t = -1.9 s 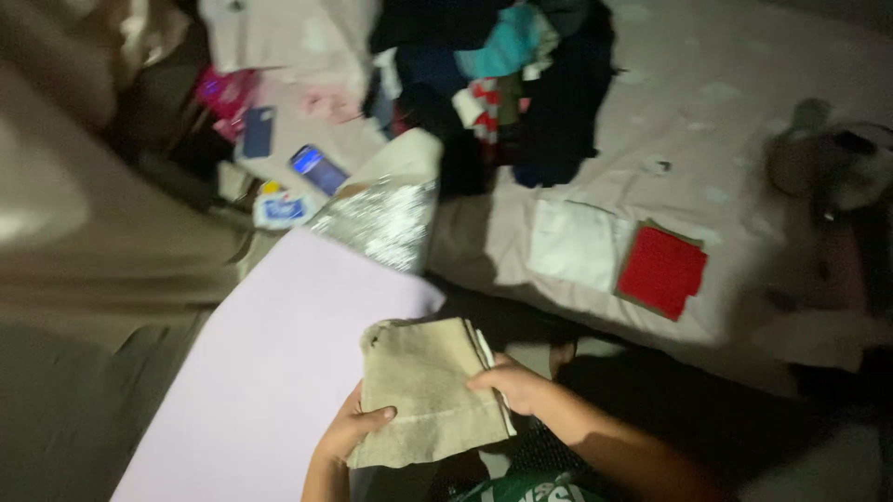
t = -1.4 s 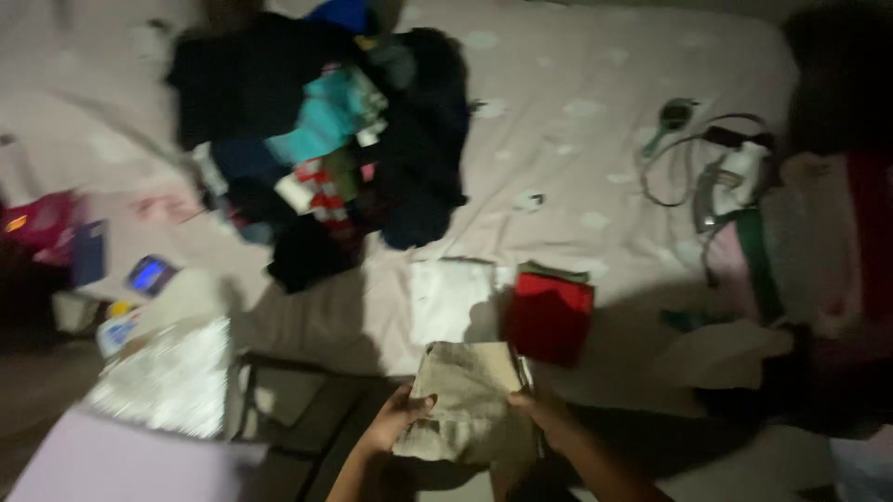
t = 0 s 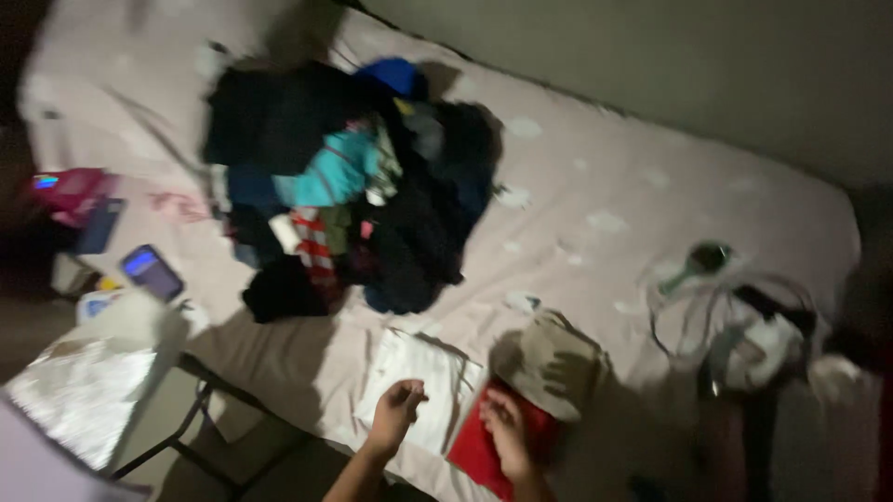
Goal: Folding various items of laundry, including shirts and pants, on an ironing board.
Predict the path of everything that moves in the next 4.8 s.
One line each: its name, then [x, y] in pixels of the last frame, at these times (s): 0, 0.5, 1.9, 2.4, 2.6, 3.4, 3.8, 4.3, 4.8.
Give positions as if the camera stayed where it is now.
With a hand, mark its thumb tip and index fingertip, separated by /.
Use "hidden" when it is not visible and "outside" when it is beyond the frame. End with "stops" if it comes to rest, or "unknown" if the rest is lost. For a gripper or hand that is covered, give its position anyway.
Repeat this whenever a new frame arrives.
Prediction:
black T-shirt: [286, 116] [286, 116] [368, 249] [328, 405] [299, 461] outside outside outside outside
left hand: [421, 385]/[425, 385] [293, 363]/[294, 391] [310, 338]/[297, 309] [271, 484]/[273, 460] outside outside outside outside outside
right hand: [486, 404]/[487, 394] [409, 326]/[414, 346] [416, 285]/[388, 202] [379, 481]/[372, 444] [359, 479]/[334, 464] outside/[82, 491] outside outside outside

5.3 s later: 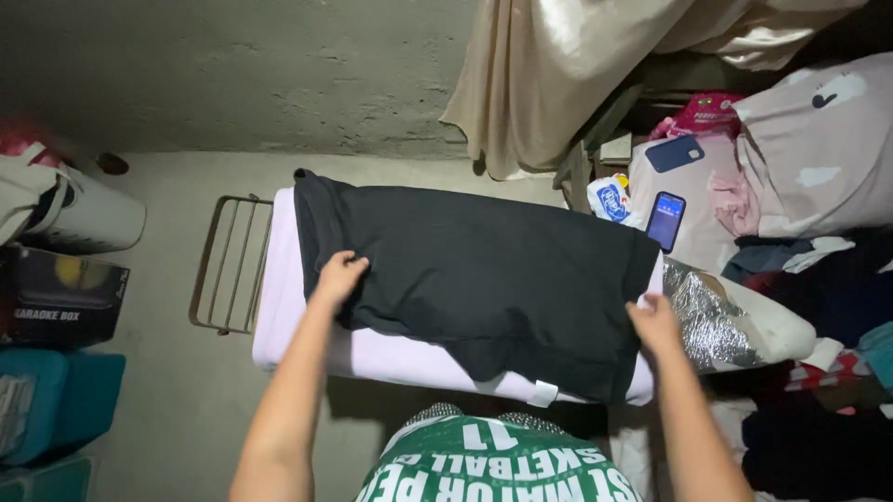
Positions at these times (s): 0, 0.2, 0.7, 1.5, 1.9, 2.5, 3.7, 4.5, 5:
black T-shirt: [481, 283] [489, 277] [495, 285] [472, 304] [475, 324] [482, 251] [482, 201] [504, 273] [499, 240]
left hand: [367, 258]/[352, 252] [364, 271]/[333, 261] [362, 291]/[349, 300] [344, 369]/[337, 362] [304, 360]/[310, 354] [331, 193]/[347, 203] [258, 222]/[257, 223] [326, 290]/[338, 282] [352, 192]/[361, 208]
right hand: [628, 304]/[648, 297] [618, 334]/[621, 346] [654, 362]/[653, 351] [642, 377]/[663, 369] [669, 376]/[672, 367] [652, 218]/[653, 196] [722, 256]/[724, 243] [673, 347]/[655, 336] [650, 262]/[649, 262]

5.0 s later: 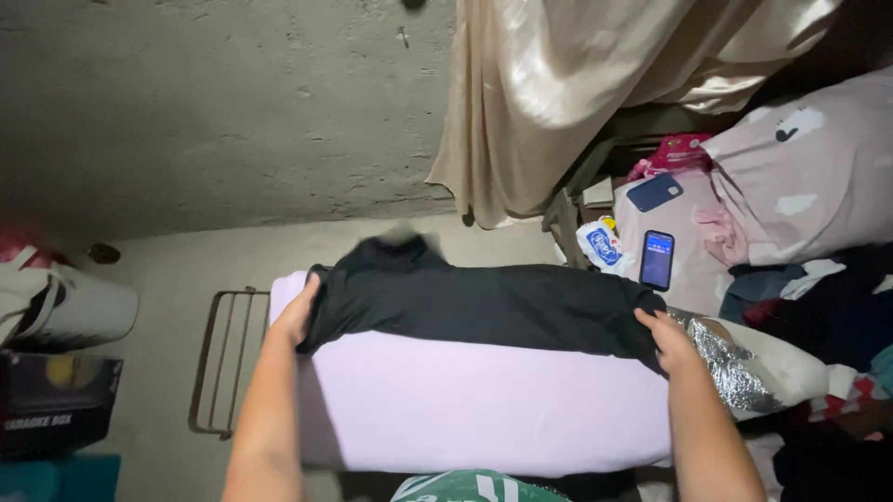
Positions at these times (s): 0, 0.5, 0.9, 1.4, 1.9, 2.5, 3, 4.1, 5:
black T-shirt: [477, 304] [471, 281] [467, 208] [484, 194] [473, 225] [465, 357] [466, 363] [484, 338] [489, 306]
left hand: [318, 275]/[331, 287] [259, 254]/[264, 247] [237, 186]/[177, 111] [186, 144]/[190, 138] [178, 233]/[147, 211] [253, 429]/[256, 428] [264, 440]/[263, 441] [597, 409]/[610, 382] [559, 357]/[558, 324]
right hand: [636, 308]/[635, 306] [665, 258]/[670, 260] [768, 146]/[796, 95] [762, 134]/[787, 96] [773, 224]/[791, 195] [679, 406]/[686, 376] [672, 411]/[676, 389] [638, 312]/[641, 310] [578, 331]/[573, 303]

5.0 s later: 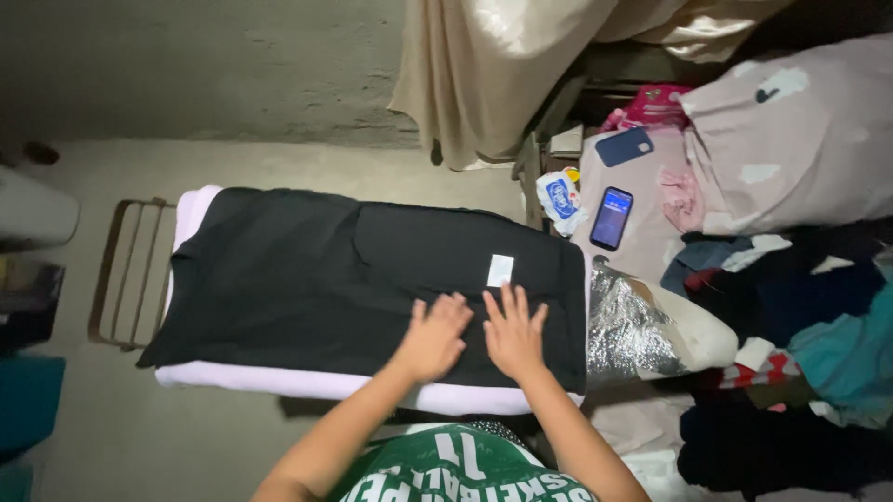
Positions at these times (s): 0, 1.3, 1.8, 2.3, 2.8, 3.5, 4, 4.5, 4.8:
black T-shirt: [374, 290] [374, 290] [374, 290] [396, 314] [384, 315] [398, 313] [415, 322] [411, 328] [385, 325]
left hand: [460, 349]/[468, 313] [291, 316]/[286, 276] [247, 314]/[237, 280] [287, 246]/[285, 240] [260, 285]/[273, 288] [265, 343]/[270, 286] [312, 337]/[311, 298] [350, 362]/[356, 325] [397, 368]/[408, 335]
right hand: [488, 324]/[489, 294] [385, 309]/[400, 277] [497, 331]/[518, 310] [388, 265]/[402, 262] [375, 308]/[364, 311] [376, 336]/[363, 322] [352, 319]/[362, 286] [581, 326]/[585, 309] [585, 319]/[599, 331]

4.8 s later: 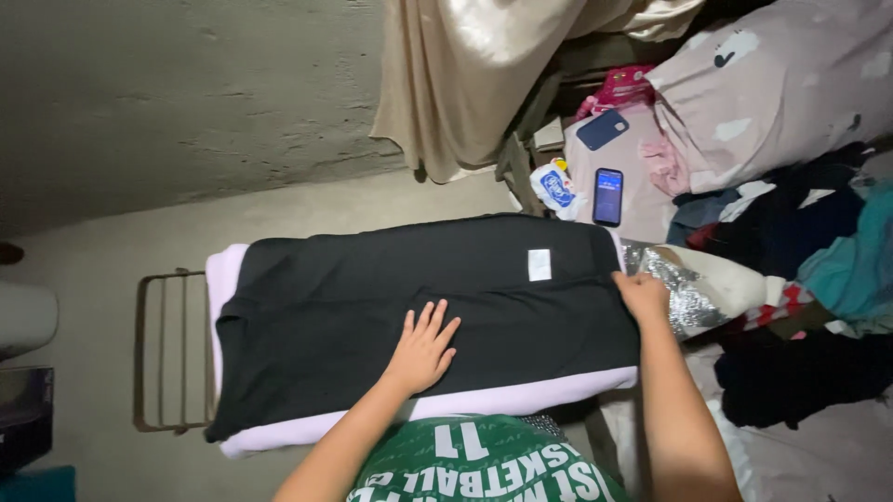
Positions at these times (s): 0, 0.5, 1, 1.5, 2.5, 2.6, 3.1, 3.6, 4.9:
black T-shirt: [426, 318] [423, 315] [416, 312] [410, 311] [398, 308] [404, 308] [428, 311] [439, 305] [435, 300]
left hand: [453, 351]/[456, 318] [488, 365]/[494, 331] [480, 363]/[487, 330] [474, 359]/[481, 326] [465, 358]/[473, 326] [460, 355]/[462, 318] [493, 392]/[485, 386] [487, 333]/[484, 302] [297, 364]/[281, 323]
right hand: [617, 272]/[632, 282] [610, 273]/[608, 276] [609, 298]/[611, 294] [616, 343]/[620, 328] [612, 345]/[610, 345] [614, 344]/[615, 341] [612, 276]/[612, 281] [575, 287]/[578, 266] [391, 341]/[406, 322]

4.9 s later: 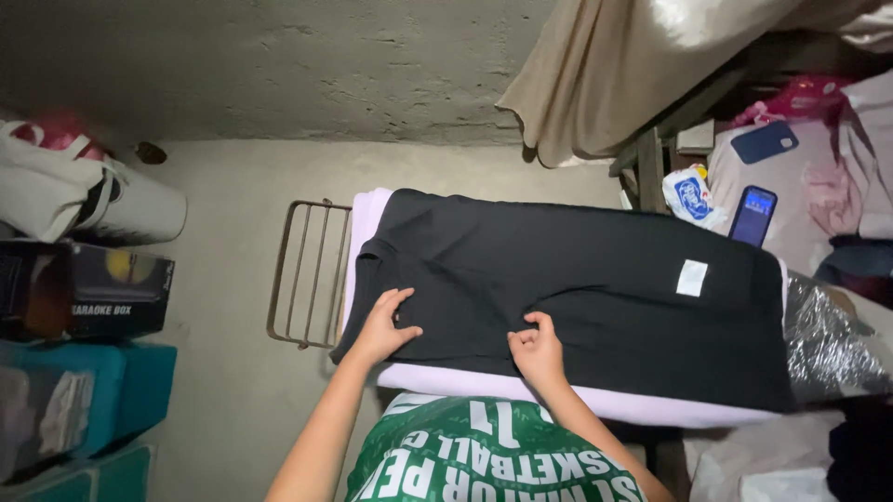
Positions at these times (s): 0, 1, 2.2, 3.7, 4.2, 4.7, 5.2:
black T-shirt: [561, 300] [562, 301] [582, 276] [592, 305] [598, 310] [609, 333] [609, 333]
left hand: [419, 333]/[411, 290] [423, 263]/[407, 229] [422, 170]/[410, 161] [420, 270]/[414, 247] [432, 326]/[441, 307] [449, 325]/[447, 317] [476, 335]/[479, 303]
right hand: [510, 331]/[527, 316] [658, 292]/[677, 267] [719, 199]/[719, 191] [579, 286]/[584, 265] [560, 334]/[563, 305] [555, 334]/[557, 315] [678, 359]/[695, 329]

